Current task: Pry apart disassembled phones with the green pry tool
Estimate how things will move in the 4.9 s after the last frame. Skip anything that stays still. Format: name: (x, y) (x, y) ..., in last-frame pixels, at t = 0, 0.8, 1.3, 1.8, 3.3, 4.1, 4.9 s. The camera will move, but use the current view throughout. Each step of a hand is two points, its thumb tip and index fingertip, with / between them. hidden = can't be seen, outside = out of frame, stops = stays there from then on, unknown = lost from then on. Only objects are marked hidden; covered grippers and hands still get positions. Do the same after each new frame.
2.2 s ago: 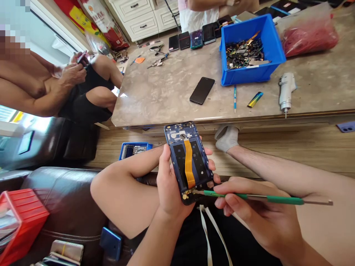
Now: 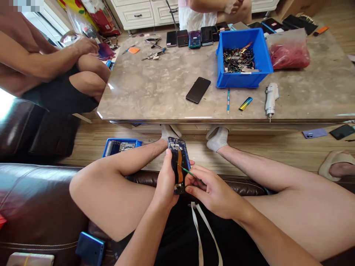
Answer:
opened blue phone with orange ribbon cable: hidden (181, 165) (177, 164) (154, 156) (163, 165) (155, 167) (155, 172)
green pry tool: (199, 181) (198, 174) (240, 143) (270, 110) (227, 201) (217, 229) (213, 227)
right hand: (187, 188)/(191, 191) (187, 177)/(187, 180) (220, 141)/(221, 142) (282, 82)/(250, 102) (201, 197)/(190, 188) (192, 218)/(176, 222) (195, 221)/(181, 225)

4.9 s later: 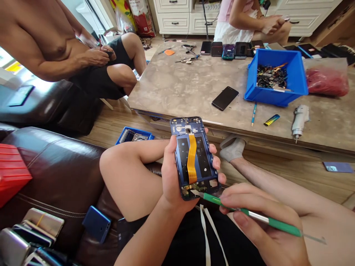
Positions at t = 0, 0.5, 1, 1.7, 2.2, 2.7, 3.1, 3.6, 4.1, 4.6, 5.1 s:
opened blue phone with orange ribbon cable: (194, 157) (185, 152) (144, 160) (152, 155) (151, 157) (127, 159) (106, 161) (117, 156) (138, 143) (140, 144) (137, 158)
green pry tool: (255, 216) (264, 238) (221, 212) (243, 207) (262, 202) (212, 202) (212, 196) (230, 189) (218, 197) (210, 192) (211, 196)
left hand: (175, 135)/(209, 130) (173, 140)/(193, 131) (165, 158)/(160, 131) (156, 159)/(158, 135) (163, 168)/(162, 130) unknown
right hand: (230, 210)/(222, 207) (239, 219)/(220, 213) (225, 205)/(206, 189) unknown

